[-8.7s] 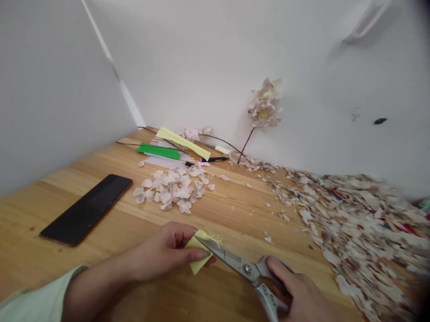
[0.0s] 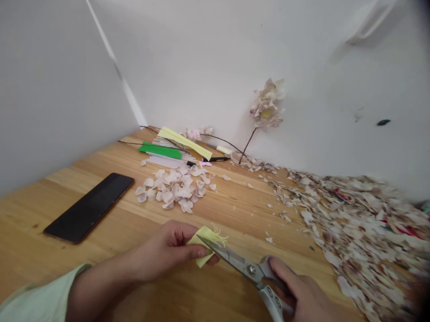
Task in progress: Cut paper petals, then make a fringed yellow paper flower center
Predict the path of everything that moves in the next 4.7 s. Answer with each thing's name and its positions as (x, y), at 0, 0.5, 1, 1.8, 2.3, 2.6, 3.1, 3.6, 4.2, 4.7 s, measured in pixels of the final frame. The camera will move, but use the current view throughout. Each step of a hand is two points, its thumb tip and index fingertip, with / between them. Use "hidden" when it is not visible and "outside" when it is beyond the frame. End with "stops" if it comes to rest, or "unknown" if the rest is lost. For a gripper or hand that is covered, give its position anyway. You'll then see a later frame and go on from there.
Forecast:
left hand: (213, 250)/(214, 266) (214, 250)/(215, 267) (211, 246)/(214, 260) (211, 250)/(214, 262) (213, 252)/(216, 266) (212, 247)/(214, 261) (205, 247)/(207, 261) (208, 247)/(211, 261) (214, 252)/(211, 267) (217, 252)/(215, 271)

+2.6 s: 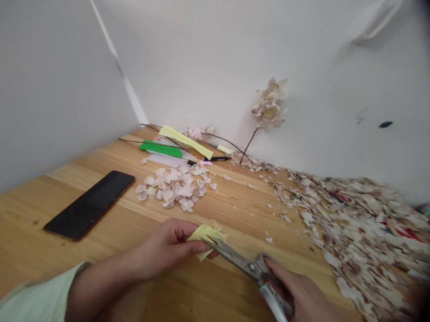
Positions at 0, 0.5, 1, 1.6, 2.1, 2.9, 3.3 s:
left hand: (212, 246)/(214, 260) (206, 246)/(208, 260) (209, 246)/(211, 260) (215, 251)/(211, 266) (217, 251)/(215, 271) (216, 251)/(217, 268) (211, 250)/(216, 263)
right hand: (269, 306)/(255, 267) (269, 308)/(254, 270) (268, 309)/(254, 272) (277, 314)/(267, 293) (280, 310)/(264, 289) (270, 303)/(260, 281) (268, 307)/(257, 262)

